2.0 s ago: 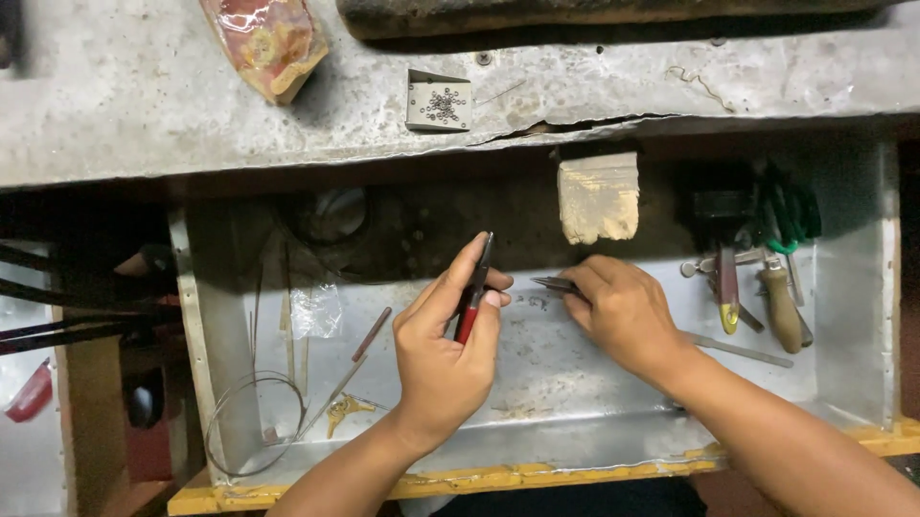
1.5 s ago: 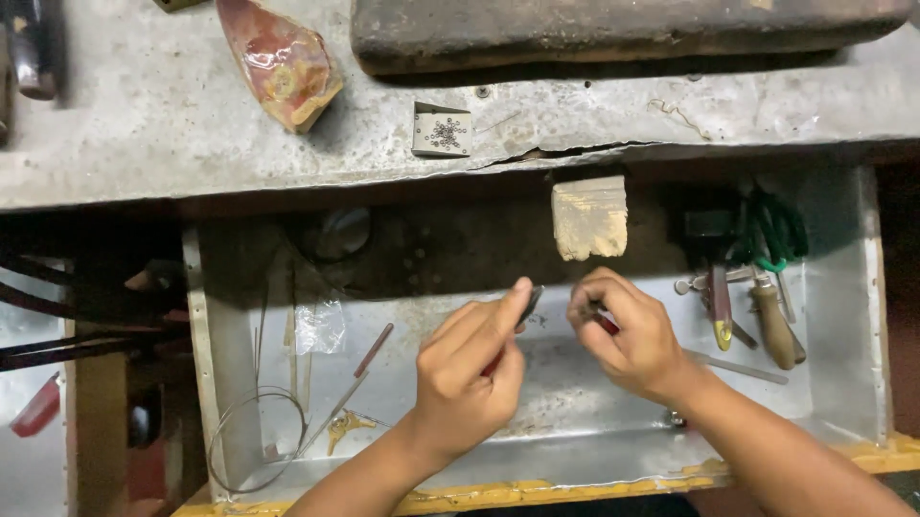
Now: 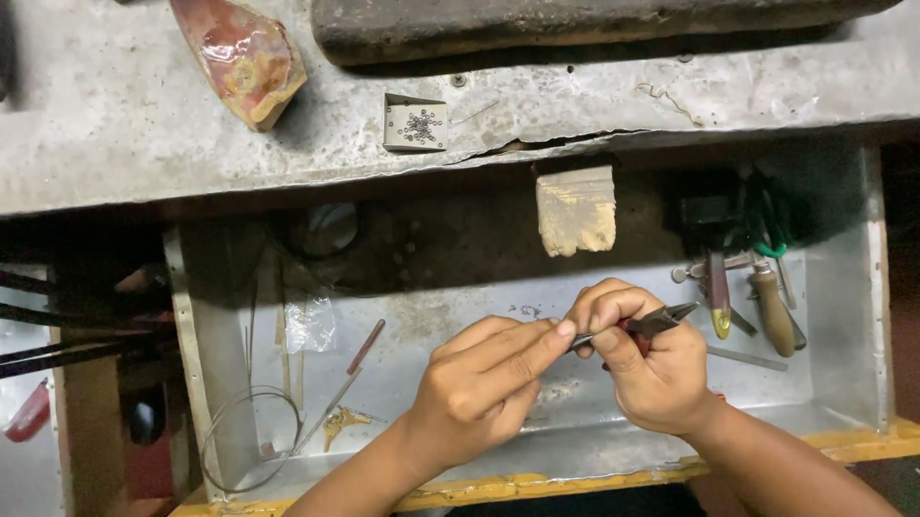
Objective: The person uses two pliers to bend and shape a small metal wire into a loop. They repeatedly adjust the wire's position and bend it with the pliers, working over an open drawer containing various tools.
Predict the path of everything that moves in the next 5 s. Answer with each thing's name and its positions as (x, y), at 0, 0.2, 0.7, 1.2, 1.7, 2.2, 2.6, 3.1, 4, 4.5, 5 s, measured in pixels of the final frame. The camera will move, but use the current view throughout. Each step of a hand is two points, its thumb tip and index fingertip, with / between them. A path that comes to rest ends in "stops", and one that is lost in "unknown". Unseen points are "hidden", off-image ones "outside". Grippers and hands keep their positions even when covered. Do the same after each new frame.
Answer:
red-handled flat-nose pliers: (572, 343) (571, 344) (567, 359) (573, 370) (565, 384) (556, 396) (559, 408) (563, 437) (553, 401) (562, 404) (562, 405)
red-handled round-nose pliers: (650, 325) (648, 324) (603, 344) (589, 359) (597, 347) (615, 345) (617, 359) (628, 380) (625, 359) stops
small wire link: (594, 337) (592, 339) hidden hidden hidden (601, 367) (608, 382) (616, 420) (605, 372) (605, 380) (605, 380)
left hand: (528, 347)/(566, 332) (539, 345)/(568, 331) (528, 362)/(566, 348) (541, 376)/(567, 362) (536, 367)/(567, 351) (567, 409)/(591, 358) (560, 436)/(596, 370) (548, 466)/(602, 406) (565, 415)/(596, 365) stops
right hand: (603, 332)/(594, 329) (602, 335)/(592, 329) (590, 325)/(573, 293) (588, 320)/(562, 308) (578, 327)/(569, 297) (619, 308)/(589, 298) (593, 326)/(585, 311) (619, 347)/(594, 330) (600, 315)/(591, 306) (608, 323)/(598, 305) (609, 326)/(594, 308)

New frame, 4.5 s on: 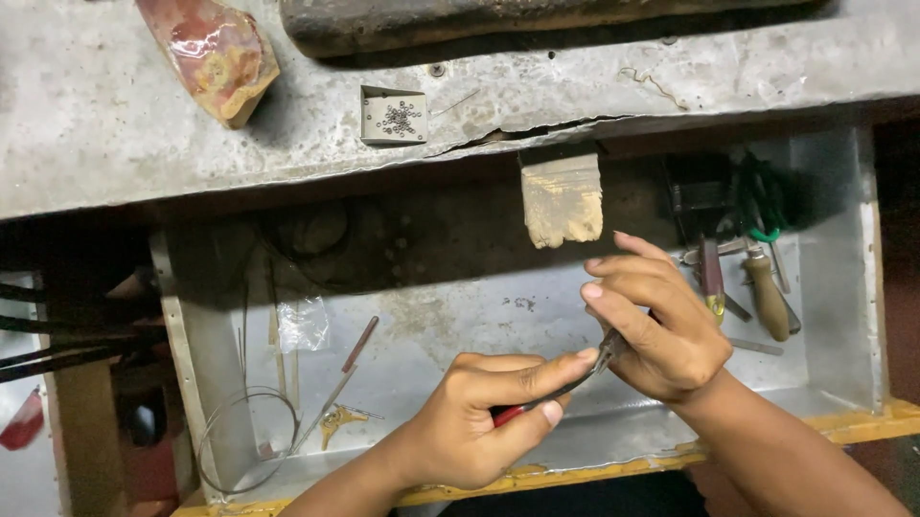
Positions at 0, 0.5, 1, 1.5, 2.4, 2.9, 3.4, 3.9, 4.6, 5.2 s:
red-handled flat-nose pliers: (553, 395) (553, 396) (555, 398) (536, 380) (453, 315) (447, 306) (455, 304) (516, 318) (544, 326) (548, 327)
red-handled round-nose pliers: (612, 345) (611, 346) (612, 349) (656, 342) (447, 82) (582, 295) (541, 307) (623, 295) (630, 286) (634, 281)
small wire link: (597, 369) (596, 370) (600, 368) (582, 344) hidden hidden hidden hidden hidden hidden
left hand: (560, 402)/(587, 359) (560, 407)/(586, 362) (561, 407)/(590, 361) (542, 371)/(566, 331) (465, 320)/(461, 259) (462, 310)/(456, 250) (470, 309)/(464, 249) (488, 326)/(511, 295) (513, 330)/(537, 314) (503, 337)/(540, 309)
right hand: (598, 313)/(588, 295) (599, 315)/(584, 298) (604, 312)/(580, 301) (591, 341)/(585, 331) (433, 87)/(438, 92) (564, 307)/(565, 290) (559, 309)/(555, 295) (580, 301)/(576, 306) stops

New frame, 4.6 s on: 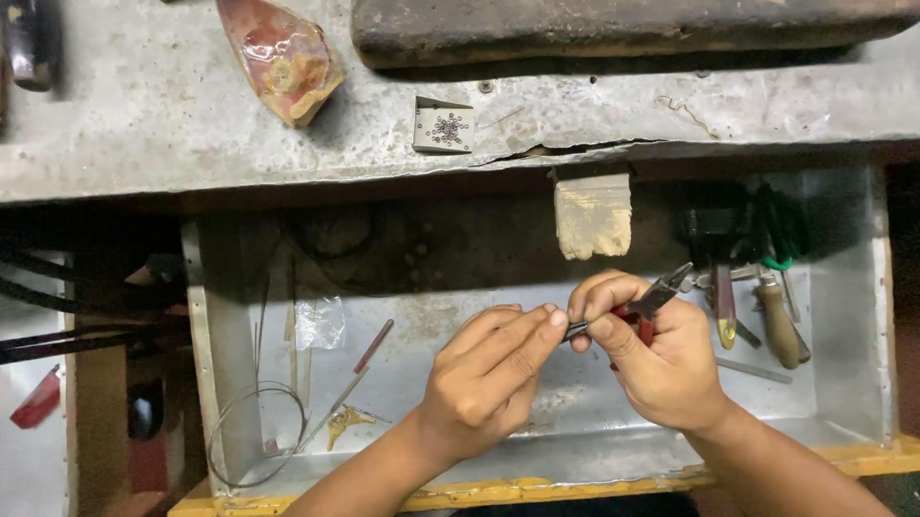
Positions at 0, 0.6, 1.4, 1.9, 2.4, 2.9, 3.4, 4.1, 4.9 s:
red-handled flat-nose pliers: (566, 335) (570, 336) (554, 356) (579, 356) (574, 362) (566, 401) (571, 414) (571, 421) (559, 389)
red-handled round-nose pliers: (650, 302) (654, 297) (603, 335) (607, 345) (610, 344) (629, 354) (632, 371) (637, 379) (685, 357)
small wire link: (588, 326) (592, 325) (572, 337) (595, 352) (605, 361) (616, 371) (616, 392) (618, 403) (609, 356)
left hand: (534, 338)/(561, 322) (523, 344)/(565, 318) (523, 362)/(562, 326) (531, 362)/(572, 347) (534, 366)/(576, 346) (573, 411)/(607, 360) (566, 447)/(615, 381) (564, 457)/(614, 392) (544, 387)/(598, 352)
right hand: (595, 321)/(588, 321) (598, 320)/(591, 322) (599, 317)/(577, 287) (637, 313)/(589, 297) (604, 318)/(583, 300) (651, 307)/(606, 303) (633, 330)/(599, 322) (627, 348)/(601, 335) (617, 360)/(622, 336)

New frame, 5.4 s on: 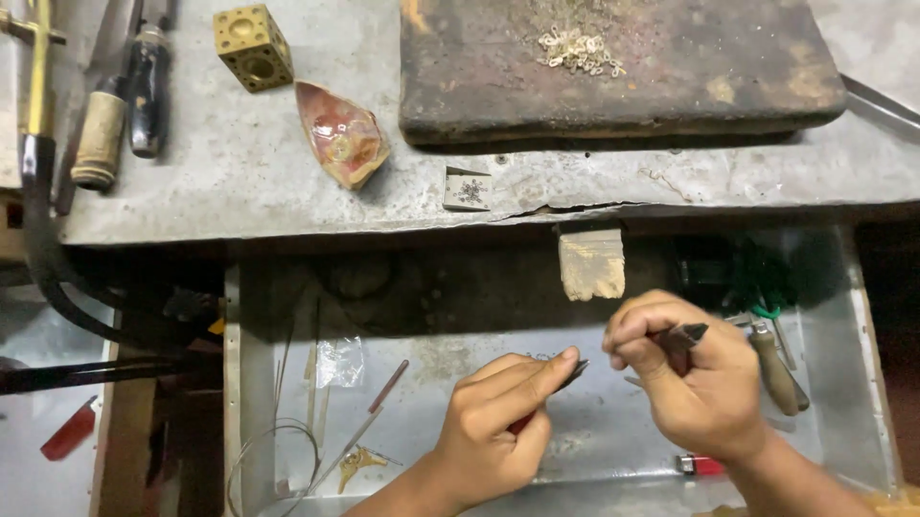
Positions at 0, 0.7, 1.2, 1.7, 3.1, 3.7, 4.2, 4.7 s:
red-handled flat-nose pliers: (558, 386) (474, 355) (474, 343) (482, 349) (576, 373) (555, 400) (556, 400) (576, 392)
red-handled round-nose pliers: (678, 337) (599, 211) (570, 353) (546, 359) (646, 346) (656, 355) (656, 354) (593, 388)
small wire link: hidden hidden hidden hidden (590, 366) (593, 369) (593, 370) (585, 393)
left hand: (528, 392)/(572, 357) (487, 360)/(482, 303) (487, 347)/(476, 292) (492, 353)/(487, 295) (544, 379)/(569, 362) (555, 405)/(578, 361) (543, 401)/(575, 361) (539, 396)/(571, 382)
right hand: (629, 341)/(618, 347) (541, 198)/(548, 195) (574, 361)/(563, 347) (562, 357)/(568, 359) (602, 362)/(592, 367) (600, 369)/(598, 365) (602, 365)/(596, 362) (605, 356)/(565, 342)

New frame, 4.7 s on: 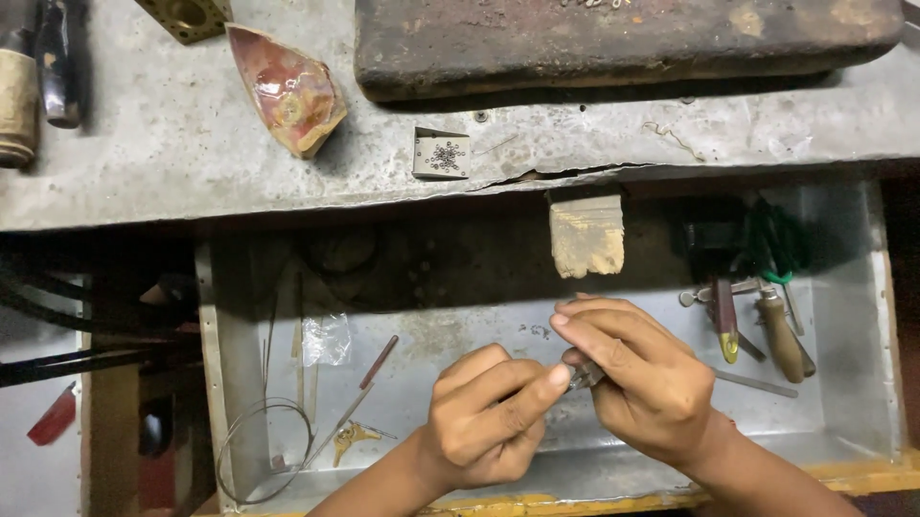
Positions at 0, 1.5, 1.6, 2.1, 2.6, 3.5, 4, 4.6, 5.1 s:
red-handled flat-nose pliers: (569, 381) (564, 417) (564, 415) (552, 404) (548, 389) (507, 362) (479, 351) (455, 318) (458, 322)
red-handled round-nose pliers: (589, 372) (622, 369) (620, 367) (670, 375) (672, 355) (455, 138) (635, 194) (528, 334) (522, 334)
small wire link: (579, 379) (606, 385) (605, 384) (596, 371) (585, 349) hidden hidden hidden hidden
left hand: (530, 382)/(563, 372) (569, 431)/(595, 376) (571, 429)/(595, 375) (558, 402)/(581, 358) (540, 387)/(568, 344) (501, 364)/(519, 315) (488, 352)/(494, 295) (471, 323)/(457, 269) (473, 324)/(458, 268)
right hand: (603, 336)/(559, 323) (621, 336)/(601, 318) (625, 328)/(600, 319) (617, 361)/(607, 334) (603, 358)/(606, 338) (486, 142)/(469, 147) (552, 176)/(574, 212) (537, 341)/(522, 323) (537, 337)/(524, 324)

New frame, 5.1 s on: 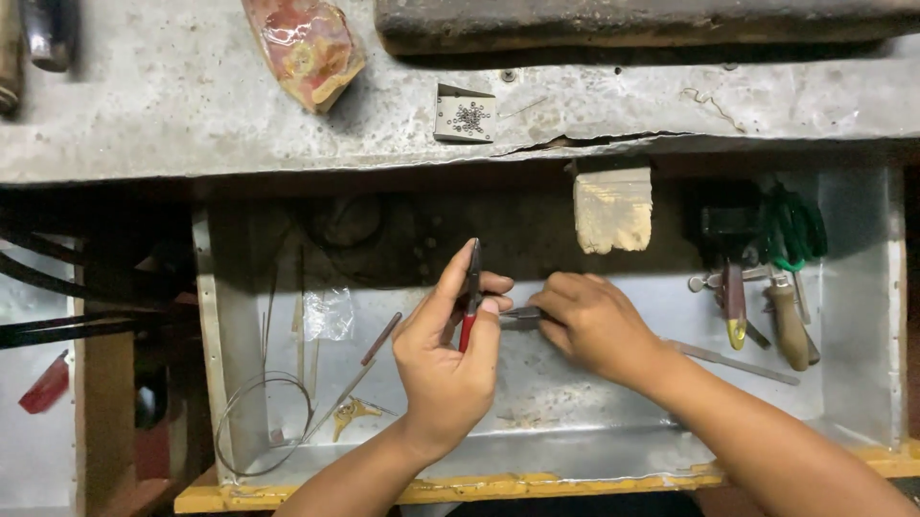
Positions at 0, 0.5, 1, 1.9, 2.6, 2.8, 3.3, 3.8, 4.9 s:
red-handled flat-nose pliers: (471, 299) (478, 300) (592, 334) (565, 355) (579, 352) (578, 350) (589, 366) (601, 364) (586, 383)
red-handled round-nose pliers: (529, 314) (547, 297) (665, 307) (661, 303) (665, 298) (664, 302) (633, 337) (629, 353) (642, 341)
small wire link: hidden hidden (610, 327) (608, 326) (612, 328) (612, 324) (611, 341) (610, 361) (625, 357)
left hand: (487, 301)/(473, 242) (493, 305)/(483, 247) (555, 341)/(583, 325) (545, 363)/(587, 321) (548, 363)/(597, 323) (548, 359)/(597, 320) (573, 377)/(592, 345) (562, 368)/(598, 352) (590, 399)/(614, 346)
right hand: (544, 318)/(531, 305) (547, 313)/(541, 297) (620, 322)/(606, 321) (613, 326)/(608, 319) (614, 324)/(607, 320) (615, 325)/(607, 315) (633, 303)/(617, 290) (662, 315)/(617, 302) (666, 303)/(626, 295)

